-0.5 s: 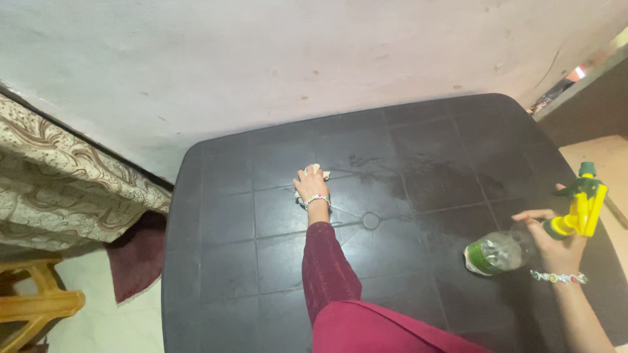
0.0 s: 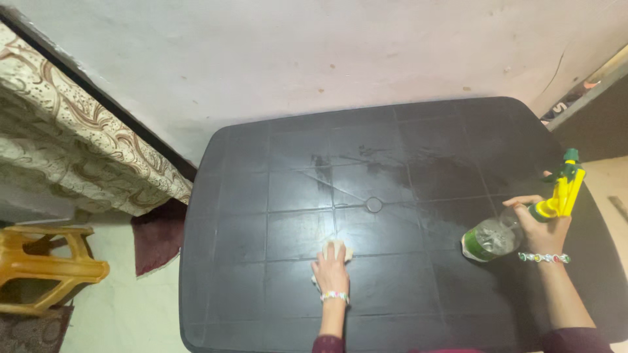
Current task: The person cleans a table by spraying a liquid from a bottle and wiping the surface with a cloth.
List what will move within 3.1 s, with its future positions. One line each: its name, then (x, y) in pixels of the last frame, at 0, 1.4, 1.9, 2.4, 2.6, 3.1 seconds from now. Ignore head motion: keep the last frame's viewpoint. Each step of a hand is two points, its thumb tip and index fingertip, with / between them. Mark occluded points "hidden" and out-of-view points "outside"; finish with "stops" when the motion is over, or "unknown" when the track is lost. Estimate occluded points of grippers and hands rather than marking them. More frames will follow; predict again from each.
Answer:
beige cleaning cloth: (333, 261) (282, 301) (386, 266) (243, 222) (284, 193) (387, 175)
clear spray bottle with yellow-green nozzle: (520, 222) (508, 222) (511, 218) (532, 217) (531, 215) (539, 225)
left hand: (340, 262)/(342, 244) (290, 306)/(286, 286) (392, 279)/(392, 255) (254, 221)/(249, 206) (298, 198)/(295, 178) (393, 180)/(405, 173)
right hand: (516, 203)/(531, 188) (501, 205)/(524, 176) (506, 202)/(528, 174) (530, 199)/(539, 191) (530, 199)/(529, 198) (542, 205)/(558, 197)

